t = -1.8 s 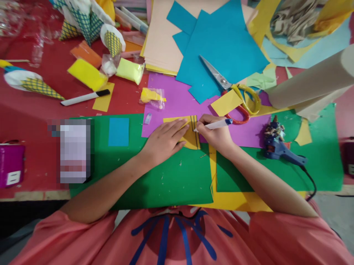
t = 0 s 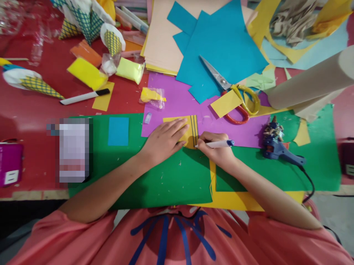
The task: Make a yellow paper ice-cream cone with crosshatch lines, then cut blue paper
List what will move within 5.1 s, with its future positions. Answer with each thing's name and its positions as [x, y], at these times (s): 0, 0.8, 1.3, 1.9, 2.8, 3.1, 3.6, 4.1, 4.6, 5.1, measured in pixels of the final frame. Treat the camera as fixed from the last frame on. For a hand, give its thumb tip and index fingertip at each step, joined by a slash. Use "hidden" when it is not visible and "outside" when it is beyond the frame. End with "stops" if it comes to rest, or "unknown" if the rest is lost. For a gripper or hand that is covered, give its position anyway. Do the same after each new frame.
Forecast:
white marker with blue end: [216, 144] [229, 126] [211, 107] [209, 109] [209, 115] [210, 119] [210, 122] [210, 129] [211, 137] [210, 142]
right hand: [199, 140]/[204, 148] [210, 125]/[211, 131] [196, 107]/[198, 114] [194, 108]/[198, 114] [194, 115]/[200, 122] [194, 118]/[201, 125] [194, 121]/[200, 128] [196, 126]/[200, 135] [195, 134]/[202, 143] [195, 140]/[202, 148]

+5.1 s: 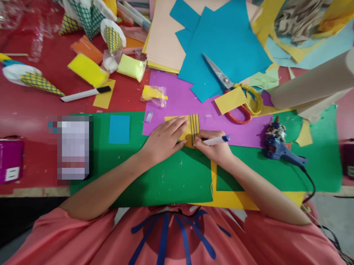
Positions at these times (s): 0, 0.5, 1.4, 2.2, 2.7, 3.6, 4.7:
yellow quarter-circle paper: [188, 130] [187, 130] [188, 125] [200, 132] [195, 134] stops
white marker with blue end: [212, 141] [211, 143] [216, 133] [230, 122] [220, 120] [217, 121] [217, 122]
left hand: [185, 140]/[189, 124] [186, 140]/[189, 123] [188, 142]/[186, 125] [186, 143]/[193, 136] [185, 141]/[193, 127] [187, 143]/[193, 126] [187, 143]/[191, 125]
right hand: [197, 139]/[204, 147] [195, 142]/[202, 150] [201, 128]/[197, 116] [228, 114]/[220, 106] [209, 115]/[207, 116] [204, 115]/[204, 120] [205, 120]/[206, 125]

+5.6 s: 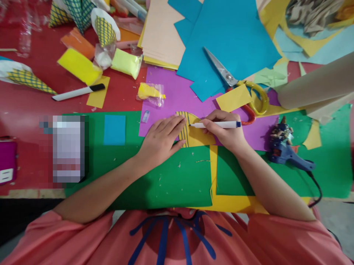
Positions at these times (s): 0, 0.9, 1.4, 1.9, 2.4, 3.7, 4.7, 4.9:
white marker with blue end: [216, 125] [215, 128] [215, 130] [219, 130] [214, 133] [213, 136] [220, 123] [219, 123]
right hand: [202, 120]/[204, 126] [202, 124]/[203, 129] [201, 126]/[205, 133] [205, 126]/[206, 133] [200, 128]/[203, 135] [199, 134]/[206, 142] [208, 117]/[207, 123] [207, 118]/[207, 124]

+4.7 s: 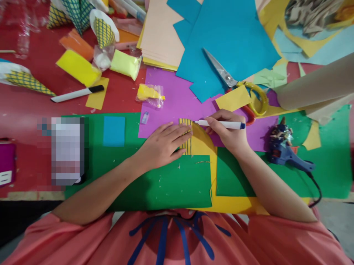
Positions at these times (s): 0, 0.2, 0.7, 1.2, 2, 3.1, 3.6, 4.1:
yellow quarter-circle paper: [194, 137] [194, 139] [194, 139] [192, 135] [192, 135] [189, 130] stops
right hand: [207, 118]/[207, 124] [207, 119]/[207, 125] [207, 119]/[208, 126] [209, 117]/[209, 125] [206, 120]/[205, 125] [202, 123]/[202, 128] [202, 126]/[203, 131] [203, 127]/[206, 134]

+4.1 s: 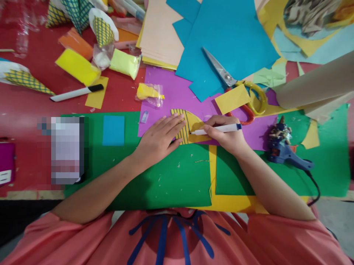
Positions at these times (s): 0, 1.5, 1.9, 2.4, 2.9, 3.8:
yellow quarter-circle paper: [188, 129] [187, 127] [190, 133] [191, 138] stops
white marker with blue end: [216, 130] [214, 135] [223, 123] [219, 124] stops
left hand: [181, 139]/[186, 122] [180, 138]/[185, 121] [178, 140]/[192, 128] [182, 146]/[193, 138] [182, 146]/[193, 138] [183, 144]/[188, 127]
right hand: [202, 126]/[205, 133] [200, 133]/[206, 140] [211, 116]/[210, 123] [206, 118]/[206, 124] [206, 119]/[207, 127] [204, 120]/[204, 126]

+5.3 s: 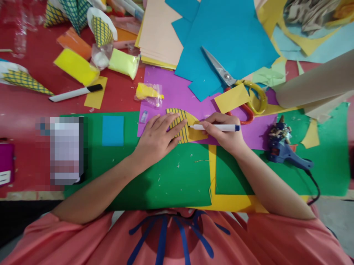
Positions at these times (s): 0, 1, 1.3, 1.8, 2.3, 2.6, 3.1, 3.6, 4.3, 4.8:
yellow quarter-circle paper: [185, 127] [184, 126] [184, 126] [184, 126] [184, 126] [189, 137] [189, 138] [189, 138] [187, 133] [187, 132]
white marker with blue end: [215, 127] [214, 130] [216, 131] [214, 132] [220, 128] [223, 121] [219, 123] [219, 124] [218, 125] [220, 125]
left hand: [179, 137]/[187, 121] [178, 136]/[185, 121] [178, 136]/[185, 121] [178, 136]/[185, 121] [178, 136]/[185, 121] [181, 144]/[192, 133] [181, 146]/[194, 137] [180, 146]/[193, 137] [180, 142]/[189, 129] [179, 141]/[189, 128]
right hand: [202, 123]/[202, 128] [200, 126]/[203, 132] [201, 128]/[206, 136] [200, 129]/[206, 137] [205, 125]/[207, 132] [211, 115]/[211, 123] [207, 118]/[208, 126] [207, 119]/[208, 127] [205, 120]/[206, 127] [206, 121]/[209, 129]

